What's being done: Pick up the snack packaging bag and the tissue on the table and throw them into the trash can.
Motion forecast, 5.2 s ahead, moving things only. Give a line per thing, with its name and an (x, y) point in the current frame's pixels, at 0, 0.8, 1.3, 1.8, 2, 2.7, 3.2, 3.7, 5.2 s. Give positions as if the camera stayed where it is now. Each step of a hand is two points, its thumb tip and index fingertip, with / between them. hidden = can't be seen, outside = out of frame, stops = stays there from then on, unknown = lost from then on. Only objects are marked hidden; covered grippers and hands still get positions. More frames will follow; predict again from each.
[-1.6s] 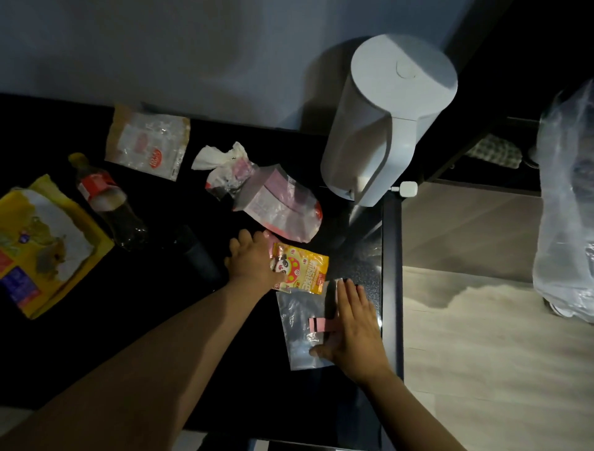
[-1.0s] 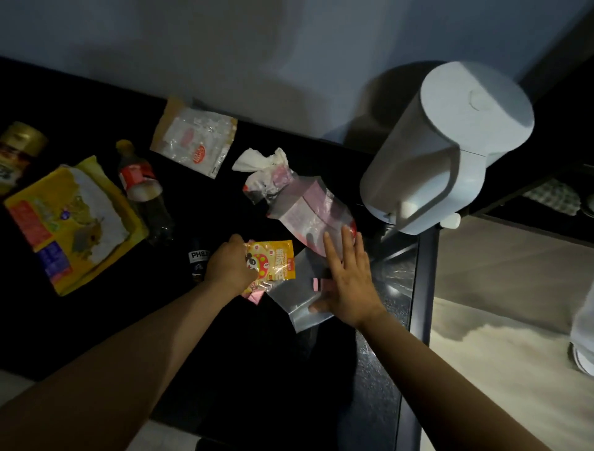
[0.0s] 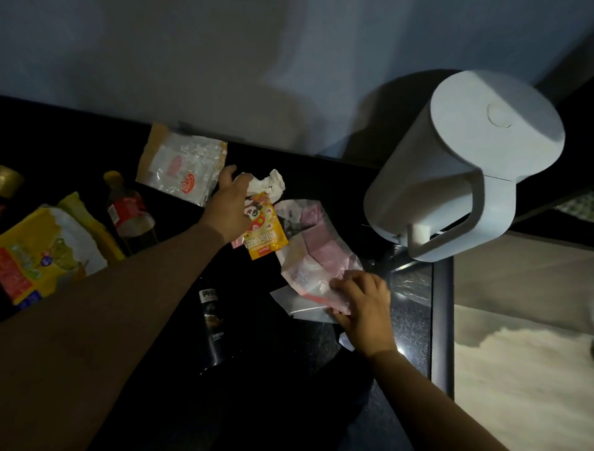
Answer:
small yellow snack wrapper: (262, 228) (245, 246) (222, 369) hidden hidden hidden hidden hidden hidden
clear plastic bag with pink label: (308, 303) (318, 315) outside hidden hidden hidden hidden hidden hidden
pink translucent packaging bag: (317, 256) (346, 279) (447, 423) hidden hidden hidden hidden hidden hidden
crumpled white tissue: (266, 185) (238, 210) (241, 281) hidden hidden hidden hidden hidden hidden
left hand: (250, 218)/(249, 179) (230, 247)/(227, 238) (199, 368)/(200, 359) unknown
right hand: (325, 311)/(332, 284) (333, 316)/(340, 321) outside unknown

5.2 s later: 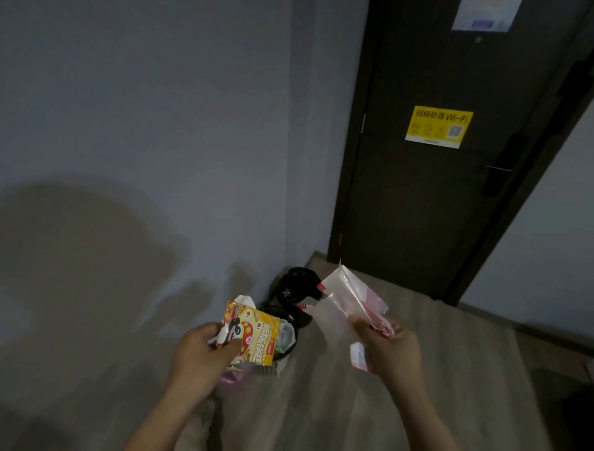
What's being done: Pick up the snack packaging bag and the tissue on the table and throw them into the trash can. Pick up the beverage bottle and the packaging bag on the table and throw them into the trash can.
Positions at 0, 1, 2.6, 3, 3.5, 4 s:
small yellow snack wrapper: (252, 334) (252, 273) (263, 341) hidden hidden hidden
clear plastic bag with pink label: (336, 327) (294, 269) (267, 337) (266, 337) (266, 337) hidden
pink translucent packaging bag: (356, 299) (293, 257) (276, 328) (271, 321) stops
crumpled white tissue: (244, 302) (247, 262) hidden hidden hidden hidden
left hand: (238, 343)/(239, 344) (246, 275)/(245, 275) (262, 335)/(258, 335) (258, 319)/(255, 315) (255, 285)/(251, 285) (195, 253)/(181, 250)
right hand: (353, 319)/(361, 325) (291, 267)/(293, 267) (270, 338)/(275, 335) (276, 321)/(277, 316) (278, 279)/(274, 277) (205, 235)/(191, 232)

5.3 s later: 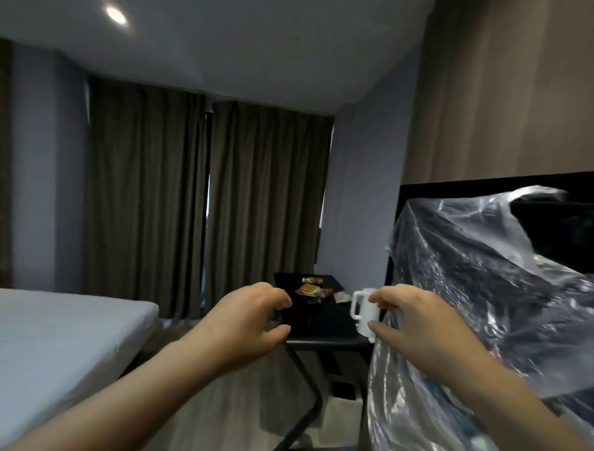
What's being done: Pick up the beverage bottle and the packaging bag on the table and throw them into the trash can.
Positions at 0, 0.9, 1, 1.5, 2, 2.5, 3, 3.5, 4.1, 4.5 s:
left hand: (295, 324)/(300, 297) (270, 261)/(274, 251) (263, 256)/(268, 247) (256, 249)/(260, 244) (265, 244)/(268, 240) (271, 241)/(275, 238) (289, 244)/(293, 243) (312, 256)/(316, 256) (329, 280)/(336, 281) (332, 295)/(348, 291)
right hand: (366, 321)/(363, 296) (298, 267)/(300, 260) (289, 262)/(291, 255) (277, 253)/(280, 247) (285, 248)/(286, 245) (288, 247)/(291, 245) (305, 252)/(308, 250) (322, 260)/(326, 260) (327, 278)/(333, 280) (322, 290)/(329, 294)

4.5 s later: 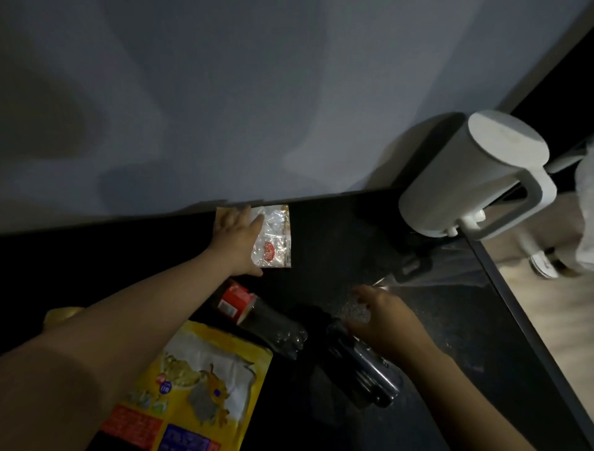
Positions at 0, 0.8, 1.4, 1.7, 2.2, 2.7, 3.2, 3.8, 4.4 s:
clear and brown pouch with red logo: (261, 236) (235, 232) (204, 392) (214, 387) (215, 381) (235, 397) (480, 393) outside outside
large yellow packaging bag: (190, 395) (190, 395) (190, 395) (190, 395) (184, 426) outside outside outside outside
dark bottle with black cap: (363, 365) (355, 356) (346, 353) (337, 358) (325, 358) (356, 367) outside hidden outside
left hand: (262, 274)/(262, 211) (234, 286)/(219, 192) outside/(190, 337) (197, 423)/(200, 324) (200, 403)/(195, 334) (227, 405)/(211, 373) (502, 420)/(466, 394) outside outside
right hand: (340, 319)/(348, 288) (332, 351)/(339, 308) (323, 347)/(328, 309) (313, 353)/(319, 314) (304, 353)/(312, 312) (339, 357)/(353, 309) outside unknown

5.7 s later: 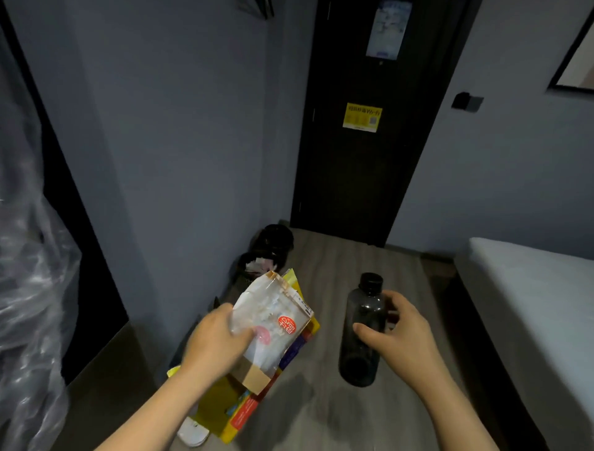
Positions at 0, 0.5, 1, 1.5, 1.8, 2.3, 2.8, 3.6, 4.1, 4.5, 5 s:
clear and brown pouch with red logo: (269, 325) (283, 260) (293, 221) (271, 200) (262, 201) (263, 194) (260, 205) (263, 238) (260, 255) (260, 262) (261, 265)
large yellow packaging bag: (243, 372) (271, 279) (291, 232) (267, 206) (257, 206) (260, 197) (259, 207) (267, 239) (263, 256) (263, 263) (261, 266)
dark bottle with black cap: (363, 332) (342, 262) (342, 216) (312, 193) (301, 190) (295, 184) (288, 194) (283, 224) (280, 236) stops
left hand: (259, 321)/(244, 321) (271, 262)/(264, 263) (283, 223)/(279, 223) (271, 204)/(263, 204) (254, 203)/(252, 203) (259, 197)/(256, 196) (256, 207)/(254, 207) (262, 241)/(260, 237) (259, 255)/(249, 252) (258, 262)/(247, 259) (257, 266)/(248, 261)
right hand: (353, 328)/(371, 291) (338, 261)/(346, 245) (339, 216)/(346, 203) (310, 193)/(316, 184) (299, 191)/(305, 184) (293, 186)/(296, 179) (286, 197)/(288, 189) (281, 226)/(283, 220) (279, 238)/(281, 234) stops

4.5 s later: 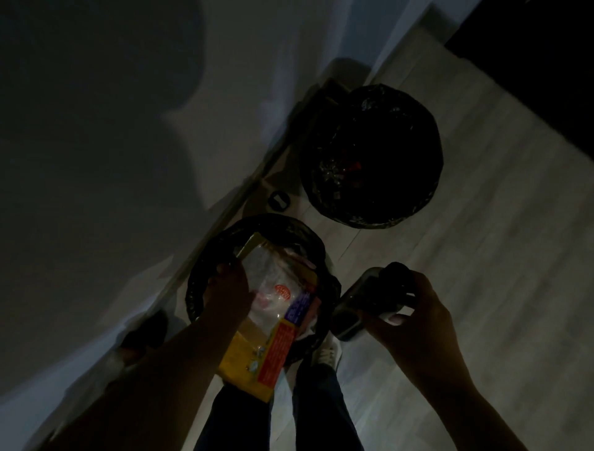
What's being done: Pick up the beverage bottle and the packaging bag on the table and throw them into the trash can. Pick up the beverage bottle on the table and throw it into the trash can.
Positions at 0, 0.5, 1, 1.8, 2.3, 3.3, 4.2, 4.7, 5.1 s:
dark bottle with black cap: (371, 300) (376, 279) (417, 167) (393, 169) hidden hidden hidden hidden hidden
left hand: (260, 287)/(231, 251) (258, 284)/(236, 249) (269, 270)/(262, 244) (282, 236)/(275, 202) (279, 252)/(264, 222) unknown
right hand: (357, 315)/(384, 272) (362, 296)/(388, 251) (392, 173)/(442, 134) (393, 182)/(410, 160) (476, 274)/(472, 209) unknown

